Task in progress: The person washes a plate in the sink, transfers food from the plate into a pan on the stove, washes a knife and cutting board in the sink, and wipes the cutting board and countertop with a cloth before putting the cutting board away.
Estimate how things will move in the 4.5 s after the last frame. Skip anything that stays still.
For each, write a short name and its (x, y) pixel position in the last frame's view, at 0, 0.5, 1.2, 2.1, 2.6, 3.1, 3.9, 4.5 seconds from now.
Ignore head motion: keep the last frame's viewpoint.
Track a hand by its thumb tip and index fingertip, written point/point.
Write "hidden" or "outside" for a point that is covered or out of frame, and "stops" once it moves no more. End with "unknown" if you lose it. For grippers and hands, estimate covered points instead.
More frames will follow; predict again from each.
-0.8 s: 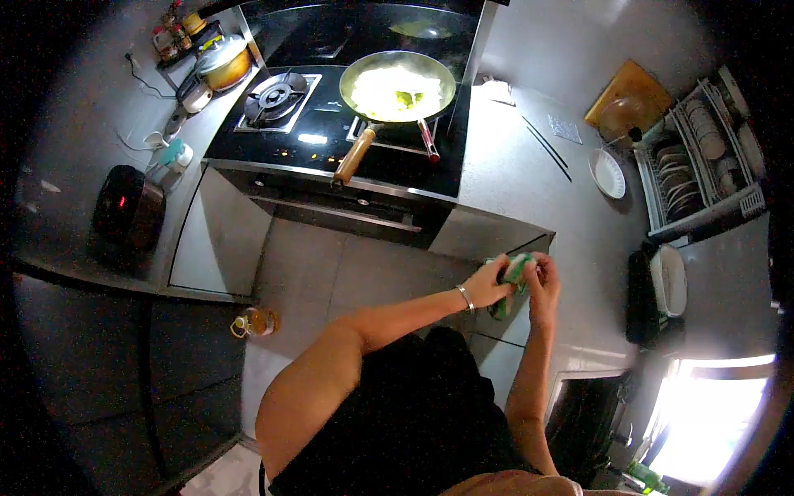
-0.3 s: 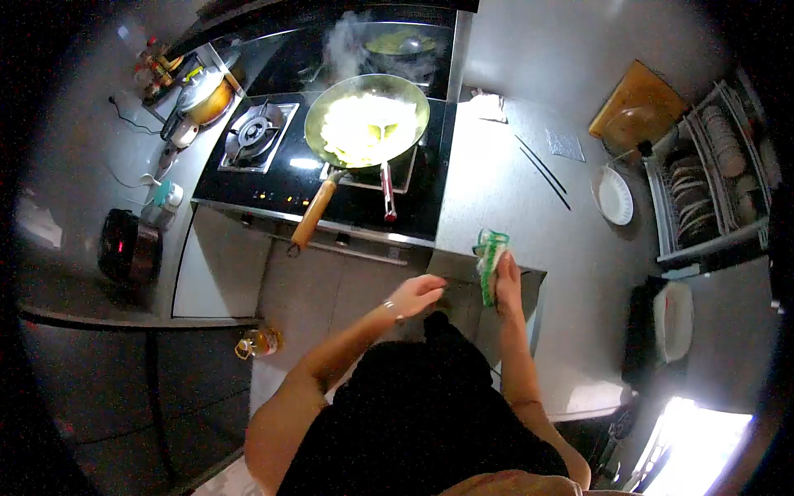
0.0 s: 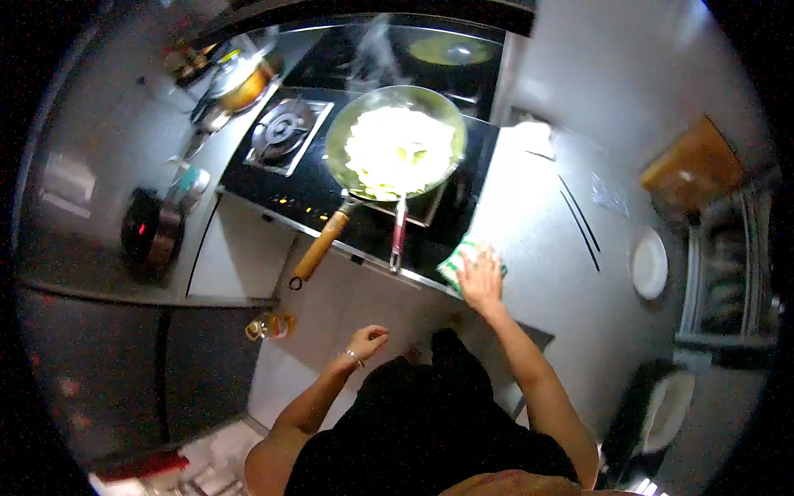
green and white striped cloth: (466, 264) (482, 168) (329, 276) (278, 188) (415, 245) (460, 292) (528, 394) (552, 437)
left hand: (387, 337)/(388, 332) (365, 343)/(367, 341) (312, 286)/(318, 270) (291, 198)/(286, 185) (411, 264)/(415, 245) (418, 300)/(433, 286) (371, 335)/(379, 332) (352, 373)/(360, 369)
right hand: (463, 265)/(470, 246) (473, 171)/(478, 156) (324, 293)/(323, 279) (382, 343)/(386, 340) (409, 354)/(412, 350) (442, 303)/(469, 285) (514, 409)/(523, 404) (471, 491)/(478, 479)

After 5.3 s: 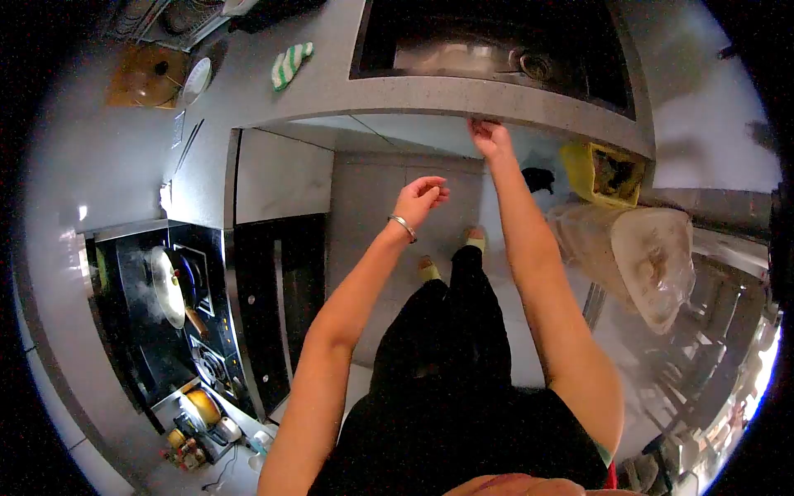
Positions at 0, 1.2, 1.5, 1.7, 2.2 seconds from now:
grey cabinet door with dark frame: (428, 135) (361, 186) (365, 189) (372, 188) (373, 192)
left hand: (435, 187)/(441, 182) (354, 213)/(331, 195) (354, 212)/(333, 195) stops
right hand: (481, 120)/(484, 108) (415, 268)/(409, 266) (497, 182)/(495, 174) (526, 134)/(529, 124) (543, 120)/(540, 115)

